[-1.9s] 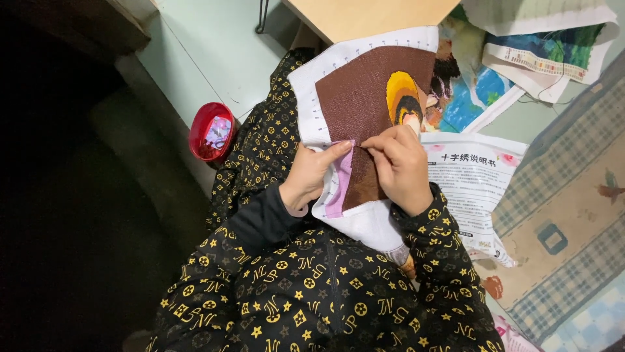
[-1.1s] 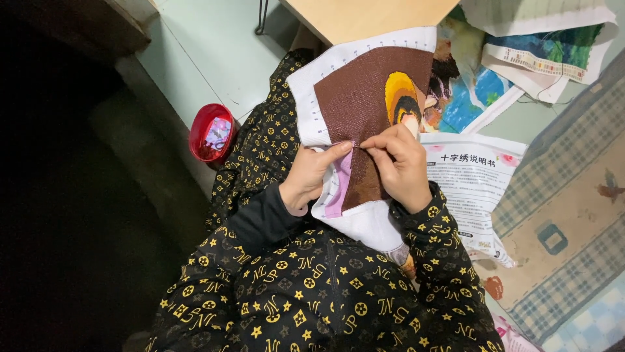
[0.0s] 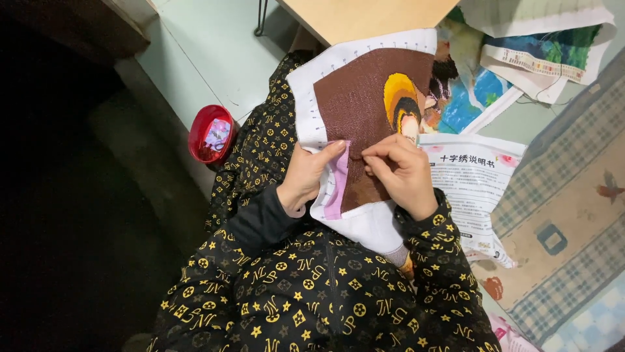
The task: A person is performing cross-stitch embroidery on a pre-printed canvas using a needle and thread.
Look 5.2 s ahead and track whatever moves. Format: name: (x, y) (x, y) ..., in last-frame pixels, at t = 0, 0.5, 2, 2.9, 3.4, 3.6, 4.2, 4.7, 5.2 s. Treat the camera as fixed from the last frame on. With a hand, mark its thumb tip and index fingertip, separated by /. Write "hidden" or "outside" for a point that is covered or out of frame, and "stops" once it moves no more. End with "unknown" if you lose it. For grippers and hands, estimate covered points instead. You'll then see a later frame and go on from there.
embroidery needle with brown thread: (358, 154) (356, 147) (355, 147) (354, 146) (369, 156) (372, 147) (353, 148) (355, 154) (365, 150)
right hand: (368, 157)/(364, 153) (370, 155)/(359, 149) (370, 148)/(359, 145) (362, 149)/(354, 140) (387, 136)/(379, 144) (398, 141)/(395, 146) (369, 151)/(361, 146) (373, 151)/(360, 151) (374, 156)/(367, 147)

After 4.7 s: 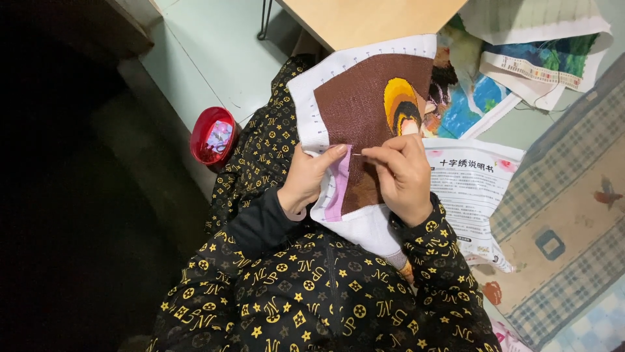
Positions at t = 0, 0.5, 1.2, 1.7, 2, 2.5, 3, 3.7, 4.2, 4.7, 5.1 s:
embroidery needle with brown thread: (358, 154) (368, 151) (379, 149) (378, 149) (372, 149) (374, 147) (372, 144) (376, 155) (363, 155) (364, 143) (361, 142)
left hand: (352, 150)/(344, 134) (353, 150)/(345, 134) (353, 151)/(345, 137) (349, 190)/(336, 161) (350, 158)/(331, 146) (370, 139)/(365, 144) (365, 142)/(363, 144) (342, 153)/(332, 143) (356, 145)/(349, 130) (358, 142)/(350, 123) (358, 143)/(349, 124)
right hand: (376, 152)/(364, 151) (377, 157)/(370, 148) (387, 152)/(383, 141) (388, 147)/(386, 138) (380, 147)/(379, 136) (386, 143)/(385, 131) (380, 142)/(380, 140) (392, 150)/(390, 153) (374, 157)/(373, 156) (377, 145)/(373, 141) (376, 147)/(365, 141)

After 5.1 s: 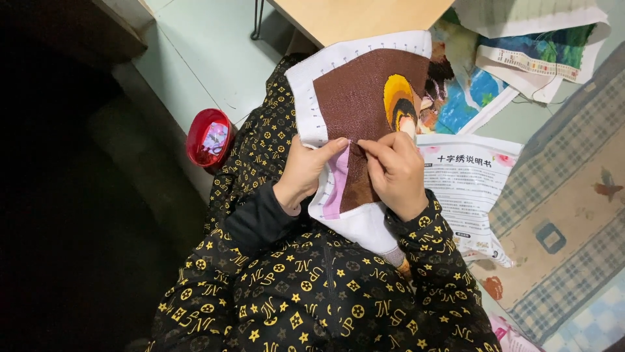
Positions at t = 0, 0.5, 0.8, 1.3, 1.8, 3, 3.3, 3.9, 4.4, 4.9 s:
brown and white cross-stitch canvas: (364, 131) (364, 132) (364, 132) (362, 133) (362, 130) (360, 135) (360, 135) (360, 134) (361, 134) (374, 120)
right hand: (370, 147)/(359, 142) (372, 150)/(358, 144) (371, 143)/(361, 142) (370, 145)/(360, 145) (353, 147)/(350, 140) (367, 152)/(358, 145) (368, 152)/(357, 147) (368, 145)/(359, 146) (364, 148)/(360, 147) (362, 140)/(353, 140)

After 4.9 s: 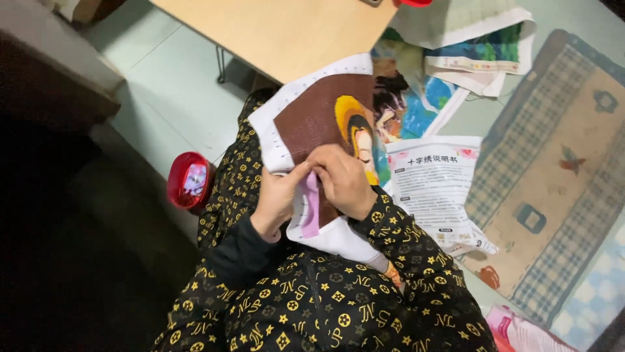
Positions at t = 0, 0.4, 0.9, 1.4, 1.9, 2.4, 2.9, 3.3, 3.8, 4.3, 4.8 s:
brown and white cross-stitch canvas: (324, 142) (326, 151) (321, 157) (320, 157) (319, 154) (323, 148) (337, 153) (393, 127) (339, 120) (324, 126) (334, 123)
embroidery needle with brown thread: (315, 170) (315, 170) (316, 170) (312, 169) (309, 168) hidden hidden hidden hidden (316, 199) (328, 194)
left hand: (316, 165)/(307, 148) (311, 166)/(300, 146) (311, 169)/(299, 152) (311, 171)/(301, 153) (310, 170)/(300, 152) (288, 170)/(287, 158) (316, 164)/(320, 161) (314, 171)/(324, 154) (313, 177)/(317, 187) (310, 172)/(311, 170) (319, 172)/(321, 169)
right hand: (315, 161)/(308, 163) (336, 172)/(334, 174) (329, 172)/(323, 170) (325, 172)/(315, 168) (322, 172)/(312, 167) (324, 181)/(324, 153) (382, 247)/(381, 235) (570, 112)/(553, 95) (362, 13)/outside (328, 197)/(324, 186) (348, 181)/(344, 185)

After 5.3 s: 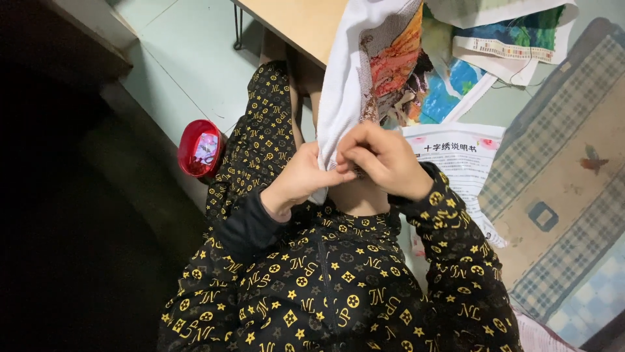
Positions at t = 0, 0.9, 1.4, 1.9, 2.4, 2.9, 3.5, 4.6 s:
embroidery needle with brown thread: (340, 164) (360, 167) (360, 168) (358, 168) (358, 170) (357, 169) (358, 170) hidden
left hand: (353, 178)/(347, 162) (356, 164)/(348, 139) (356, 166)/(347, 142) (355, 165)/(347, 142) (356, 166)/(348, 142) (355, 168)/(349, 145) (355, 166)/(348, 144) (360, 171)/(355, 145)
right hand: (347, 150)/(344, 151) (375, 173)/(362, 166) (374, 175)/(362, 167) (372, 174)/(360, 167) (371, 176)/(358, 167) (370, 174)/(358, 167) (370, 175)/(360, 168) (363, 156)/(364, 161)

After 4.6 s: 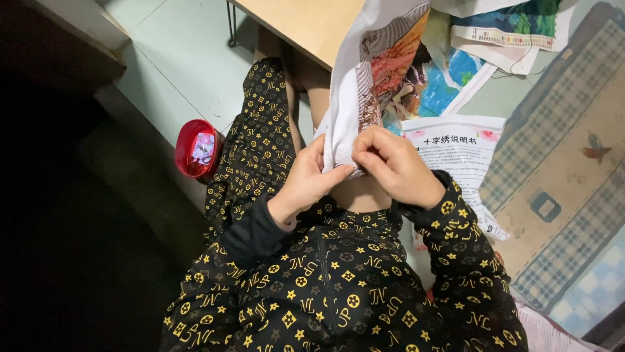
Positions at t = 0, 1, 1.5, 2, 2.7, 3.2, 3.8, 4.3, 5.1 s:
brown and white cross-stitch canvas: (367, 96) (364, 95) (367, 104) (381, 111) (378, 107) (381, 103) (384, 96) (378, 109) (379, 112)
left hand: (356, 169)/(350, 143) (354, 171)/(345, 154) (366, 169)/(364, 164) (385, 185)/(383, 172) (380, 189)/(380, 173) (385, 188)/(384, 171) (386, 182)/(383, 173) (392, 187)/(388, 172) (386, 190)/(386, 173)
right hand: (358, 154)/(359, 158) (336, 150)/(337, 156) (387, 188)/(383, 186) (381, 198)/(383, 191) (383, 195)/(385, 189) (382, 194)/(384, 189) (385, 191)/(385, 186) (382, 191)/(383, 188) (382, 196)/(383, 190)

